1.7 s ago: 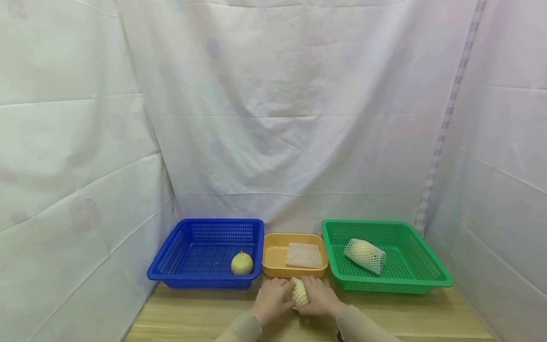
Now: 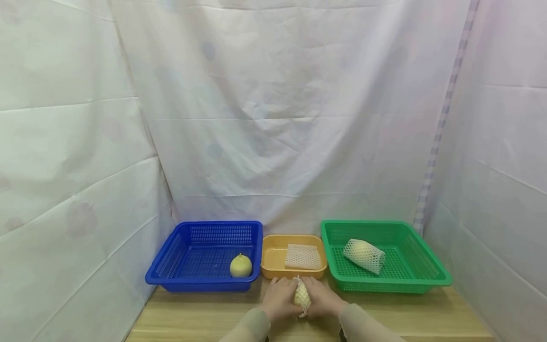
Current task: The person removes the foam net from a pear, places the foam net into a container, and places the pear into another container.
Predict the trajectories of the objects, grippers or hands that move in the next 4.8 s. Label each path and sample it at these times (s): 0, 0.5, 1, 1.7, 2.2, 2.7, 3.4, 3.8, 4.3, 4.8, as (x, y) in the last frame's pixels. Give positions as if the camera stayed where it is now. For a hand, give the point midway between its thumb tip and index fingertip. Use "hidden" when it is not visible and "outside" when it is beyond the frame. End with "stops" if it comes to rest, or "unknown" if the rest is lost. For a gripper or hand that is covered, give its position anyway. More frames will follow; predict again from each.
yellow pear: (301, 296) (301, 296) (300, 295) (299, 295) (301, 297) (301, 296) (297, 294) (295, 293) (291, 293) (288, 294)
left hand: (302, 299) (301, 298) (300, 299) (299, 299) (301, 300) (300, 300) (298, 296) (295, 296) (290, 296) (287, 298)
right hand: (301, 301) (302, 301) (304, 301) (303, 299) (302, 298) (303, 298) (304, 298) (305, 298) (311, 296) (312, 296)

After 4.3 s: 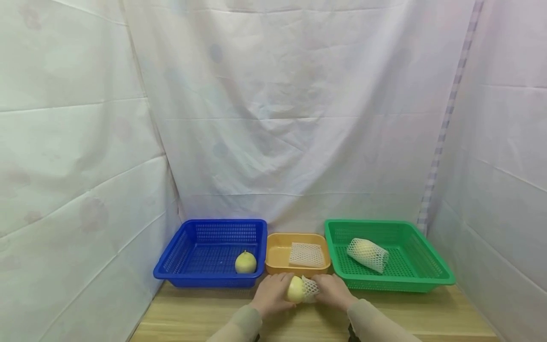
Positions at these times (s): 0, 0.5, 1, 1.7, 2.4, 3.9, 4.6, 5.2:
white foam net: (310, 289) (311, 290) (311, 290) (313, 290) (314, 287) (305, 242) (304, 246) (301, 251)
right hand: (315, 293) (315, 293) (317, 294) (319, 296) (317, 290) (309, 243) (310, 246) (306, 255)

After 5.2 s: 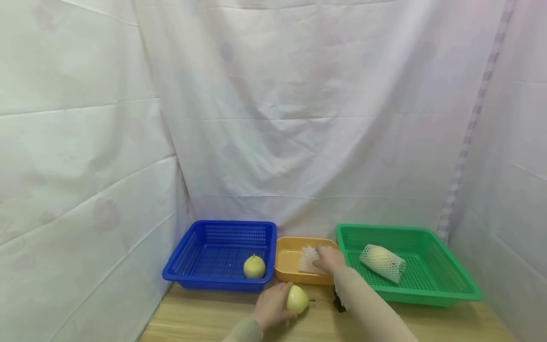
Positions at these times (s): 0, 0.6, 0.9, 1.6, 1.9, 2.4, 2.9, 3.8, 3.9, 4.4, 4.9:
right hand: (316, 260) (309, 270) (309, 275) (309, 281) (310, 275) (313, 262) (331, 261) (348, 281) (348, 283) (350, 287) (351, 288)

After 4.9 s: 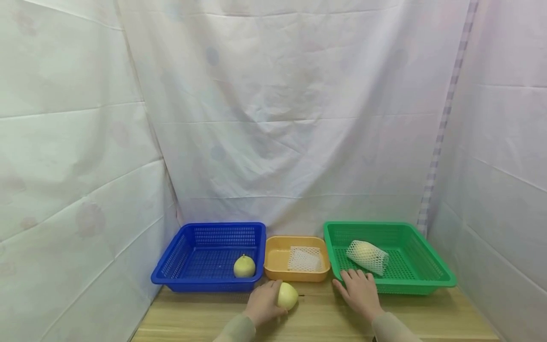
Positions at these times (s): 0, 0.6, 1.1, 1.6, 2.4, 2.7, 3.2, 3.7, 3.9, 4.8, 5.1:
yellow pear: (287, 296) (288, 297) (290, 294) (290, 291) (291, 287) (290, 284) (290, 280) (287, 274) (286, 272) (277, 266) (275, 265)
left hand: (284, 300) (285, 301) (287, 299) (288, 294) (289, 289) (289, 288) (288, 283) (285, 276) (285, 275) (277, 269) (275, 266)

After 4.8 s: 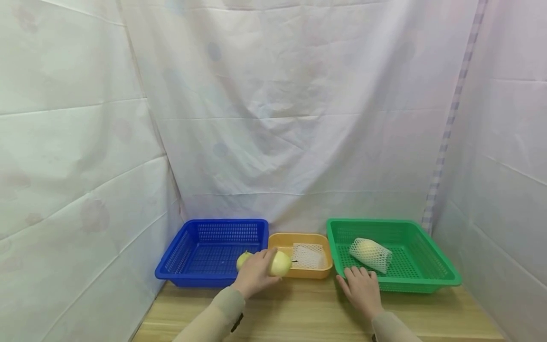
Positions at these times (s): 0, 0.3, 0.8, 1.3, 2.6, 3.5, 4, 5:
yellow pear: (279, 263) (277, 262) (270, 255) (261, 254) (234, 247) (228, 249) (228, 252) (226, 258)
left hand: (279, 266) (277, 263) (269, 257) (260, 255) (233, 248) (227, 251) (226, 255) (224, 260)

